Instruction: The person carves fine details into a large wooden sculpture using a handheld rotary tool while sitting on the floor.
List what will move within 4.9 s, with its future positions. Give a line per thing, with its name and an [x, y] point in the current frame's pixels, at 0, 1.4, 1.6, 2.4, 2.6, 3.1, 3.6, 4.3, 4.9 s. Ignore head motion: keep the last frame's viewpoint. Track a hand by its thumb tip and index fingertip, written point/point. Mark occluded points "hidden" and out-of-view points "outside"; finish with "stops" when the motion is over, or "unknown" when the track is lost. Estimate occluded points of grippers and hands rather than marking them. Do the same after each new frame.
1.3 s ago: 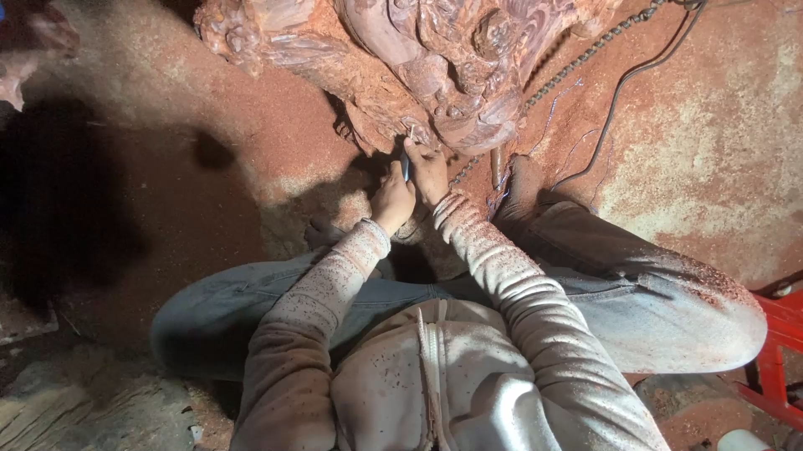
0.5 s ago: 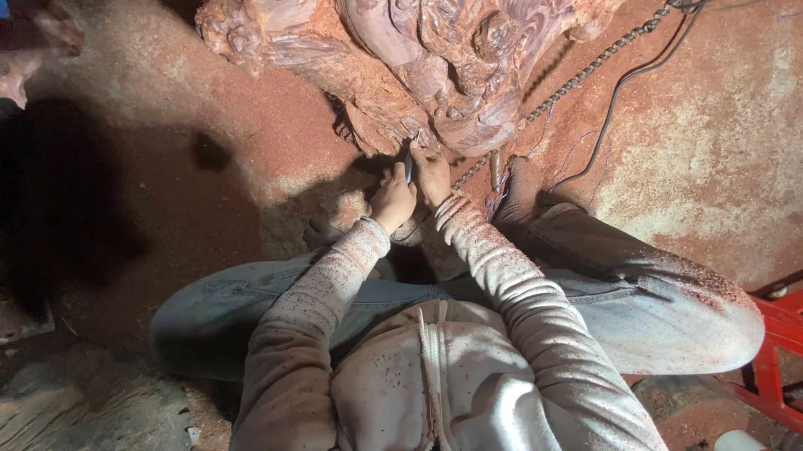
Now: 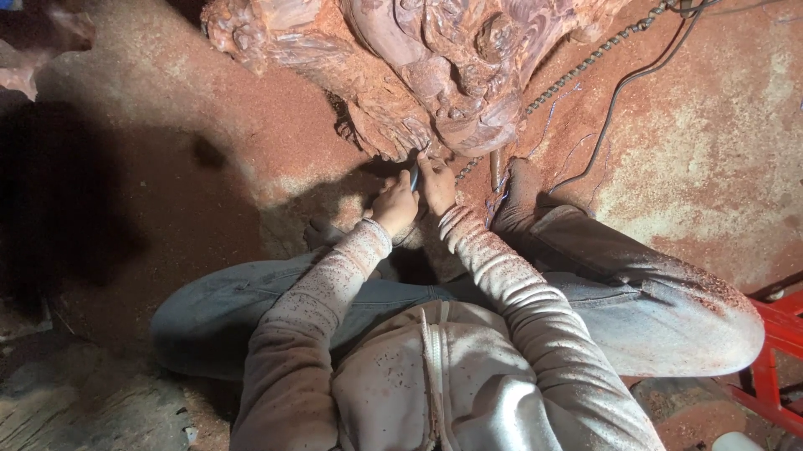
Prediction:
blue handheld rotary carving tool: [414, 179] [427, 202] stops
left hand: [416, 194]/[407, 178] [426, 193]/[426, 190] [429, 194]/[429, 190] [429, 196]/[428, 191] [431, 195]/[430, 191] [431, 196]/[430, 193] [434, 197]/[433, 193] [431, 193]/[430, 190] [431, 191]/[429, 189]

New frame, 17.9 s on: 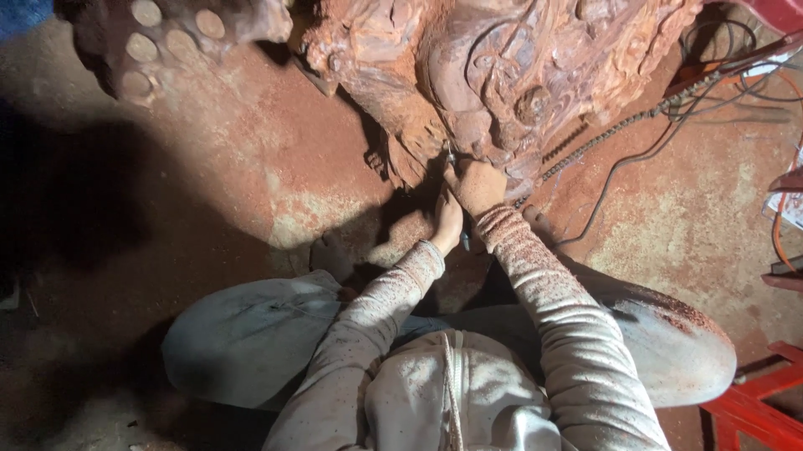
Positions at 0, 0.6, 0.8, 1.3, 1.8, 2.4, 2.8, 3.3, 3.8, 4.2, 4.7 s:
blue handheld rotary carving tool: [457, 195] [455, 194] [451, 192] [451, 191] [451, 185] [447, 184] stops
right hand: [448, 167]/[461, 175] [447, 166]/[460, 175] [443, 165]/[458, 175] [441, 163]/[456, 172] [443, 157]/[456, 167] [442, 154]/[454, 165] [440, 156]/[452, 167] [440, 154]/[452, 164] [441, 155]/[452, 166] [434, 154]/[446, 164] [433, 154]/[445, 166]

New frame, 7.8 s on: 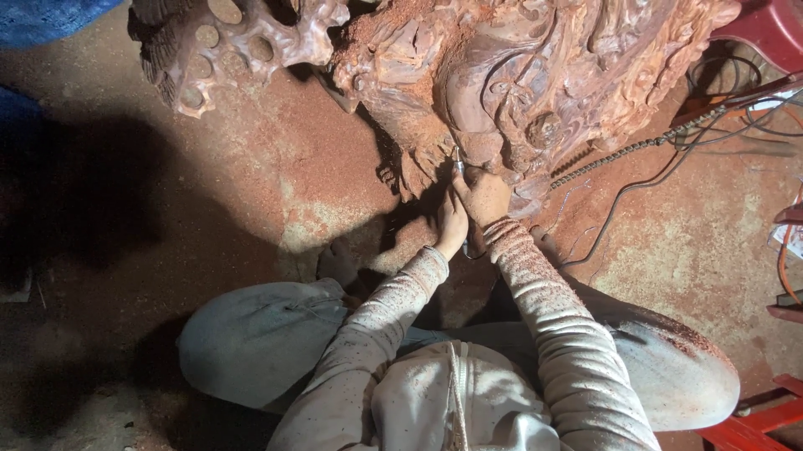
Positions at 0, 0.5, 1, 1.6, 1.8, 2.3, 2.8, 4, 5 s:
blue handheld rotary carving tool: [462, 200] [461, 202] [454, 196] [445, 186] [446, 187] [452, 188] [450, 185] [448, 189] [432, 195]
left hand: [456, 191]/[462, 183] [455, 186]/[463, 179] [447, 185]/[447, 181] [440, 193]/[440, 192] [439, 192]/[440, 193] [454, 194]/[448, 191] [451, 196]/[444, 191] [452, 200]/[443, 201] [441, 206]/[429, 214]
right hand: [454, 173]/[465, 184] [453, 175]/[464, 184] [448, 163]/[457, 180] [451, 167]/[454, 182] [453, 166]/[456, 182] [460, 169]/[461, 185] [457, 167]/[455, 178] [453, 171]/[451, 184] [435, 178]/[432, 192]

